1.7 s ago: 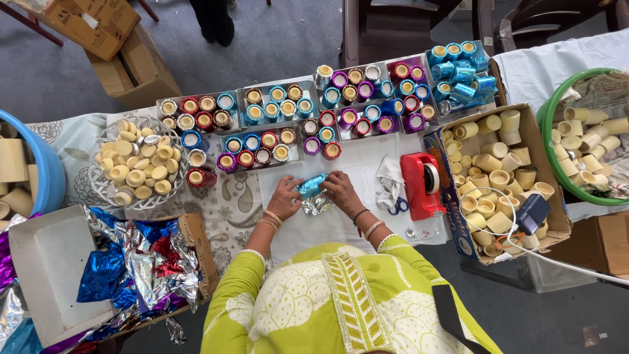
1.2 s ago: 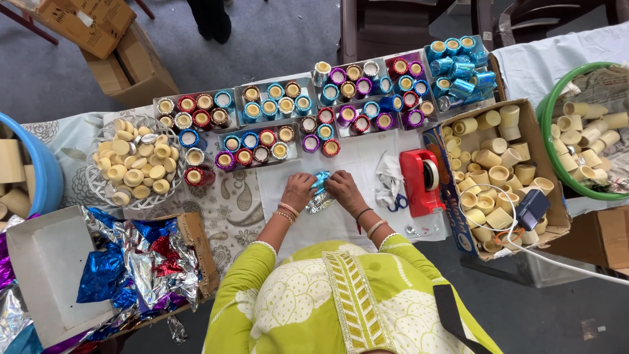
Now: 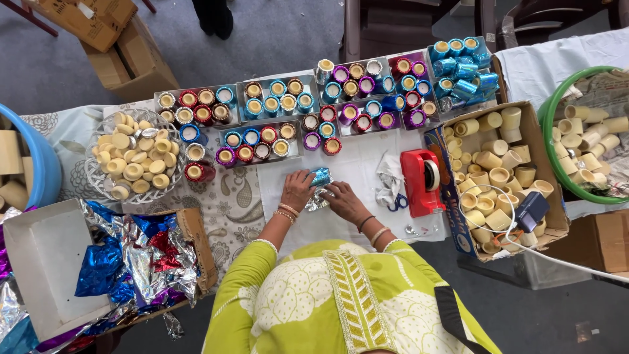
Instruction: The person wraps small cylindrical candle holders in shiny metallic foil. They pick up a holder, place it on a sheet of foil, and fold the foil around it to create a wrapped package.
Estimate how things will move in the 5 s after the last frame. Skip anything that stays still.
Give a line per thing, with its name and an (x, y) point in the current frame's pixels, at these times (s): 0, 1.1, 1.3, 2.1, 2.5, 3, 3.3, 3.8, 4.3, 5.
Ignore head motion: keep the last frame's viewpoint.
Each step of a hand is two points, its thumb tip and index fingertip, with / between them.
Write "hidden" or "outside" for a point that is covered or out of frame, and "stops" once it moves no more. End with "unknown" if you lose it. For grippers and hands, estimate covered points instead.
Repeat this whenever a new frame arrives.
left hand: (314, 188)/(315, 174) (312, 188)/(312, 181) (310, 187)/(308, 183) (305, 191)/(304, 186) (310, 189)/(307, 182) (309, 180)/(308, 174) (308, 179)/(306, 176) (308, 178)/(304, 174) (309, 180)/(308, 174) (312, 187)/(314, 180)
right hand: (328, 204)/(320, 194) (319, 189)/(317, 185) (319, 187)/(315, 182) (318, 184)/(318, 181) (318, 184)/(318, 181) (318, 179)/(320, 177) (319, 177)/(320, 172) (318, 176)/(317, 163) (319, 183)/(315, 174) (319, 182)/(314, 173)

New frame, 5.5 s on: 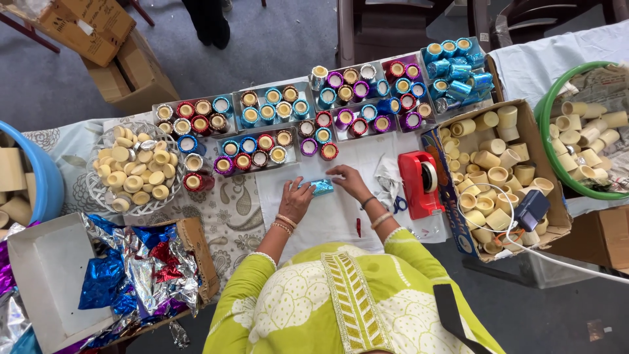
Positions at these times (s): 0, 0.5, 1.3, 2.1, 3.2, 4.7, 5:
blue and silver foil sheet: (319, 187) (320, 188) (320, 196) stops
left hand: (312, 197)/(315, 186) (313, 200)/(313, 188) (312, 197)/(312, 186) (313, 194)/(313, 185) (312, 190)/(312, 185) (307, 188)/(310, 180) (305, 186)/(308, 178)
right hand: (332, 182)/(326, 174) (360, 199)/(360, 193) (337, 191)/(337, 188) (325, 192)/(322, 183) (338, 177)/(337, 172) (320, 188)/(317, 181) (320, 188)/(319, 179)

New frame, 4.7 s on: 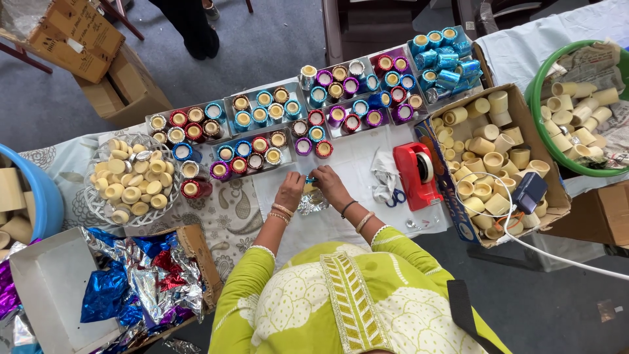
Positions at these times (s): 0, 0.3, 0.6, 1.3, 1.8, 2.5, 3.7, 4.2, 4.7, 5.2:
right hand: (314, 184)/(311, 177) (314, 184)/(313, 175) (314, 184)/(312, 175) (315, 182)/(312, 177) (314, 182)/(312, 179) (316, 185)/(314, 183) (321, 179)/(323, 179) (330, 177)/(332, 176) (372, 204)/(374, 199) (319, 181)/(317, 167)

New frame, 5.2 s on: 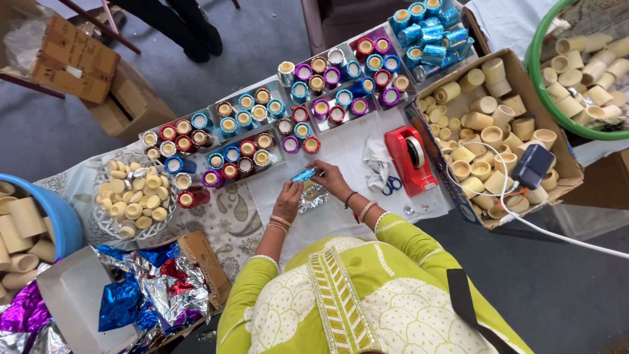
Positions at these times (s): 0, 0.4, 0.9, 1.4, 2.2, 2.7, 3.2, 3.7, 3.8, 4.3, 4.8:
right hand: (311, 179)/(307, 165) (316, 178)/(311, 173) (317, 180)/(312, 173) (350, 182)/(348, 179) (424, 184)/(427, 180) (427, 189)/(433, 184) (426, 189)/(425, 188) (367, 203)/(366, 201) (343, 194)/(343, 193) (307, 176)/(309, 175) (307, 178)/(313, 173)

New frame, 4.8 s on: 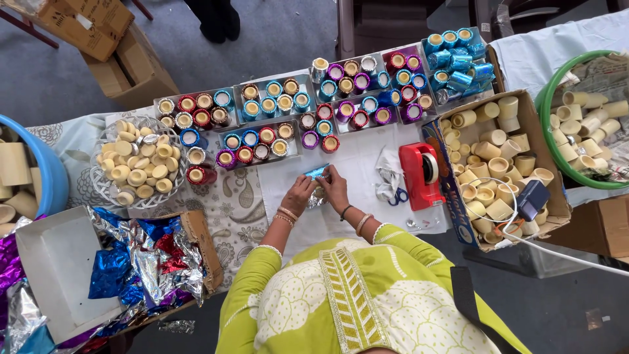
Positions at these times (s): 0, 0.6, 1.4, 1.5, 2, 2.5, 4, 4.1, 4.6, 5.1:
left hand: (307, 189)/(316, 180) (307, 187)/(314, 175) (305, 184)/(310, 178) (304, 181)/(309, 176) (301, 175)/(305, 164) (302, 178)/(308, 171) (313, 191)/(311, 182) (313, 191)/(312, 182) (316, 194)/(315, 184) (317, 194)/(316, 185)
right hand: (318, 176)/(324, 173) (327, 188)/(332, 179) (317, 176)/(316, 171) (315, 174)/(317, 172) (316, 172)/(317, 168) (317, 178)/(317, 170) (333, 178)/(328, 173) (349, 176)/(345, 169) (452, 197)/(451, 196) (432, 198)/(434, 197)

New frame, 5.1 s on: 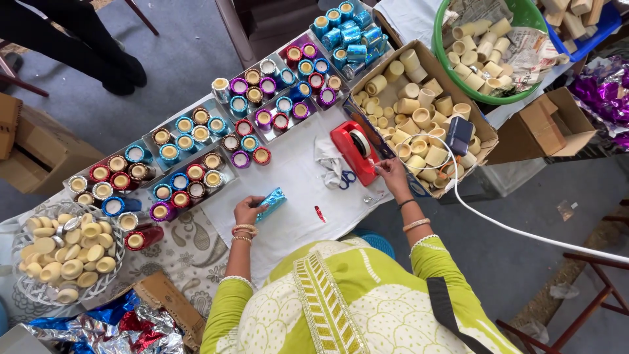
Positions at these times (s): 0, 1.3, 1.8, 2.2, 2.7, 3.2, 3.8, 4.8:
right hand: (375, 168)/(376, 166) (367, 194)/(366, 192) (265, 198)/(267, 198) (263, 196)/(265, 196) (268, 195)/(263, 193) (266, 201)/(259, 194) (288, 206)/(287, 194) (275, 207)/(270, 190)

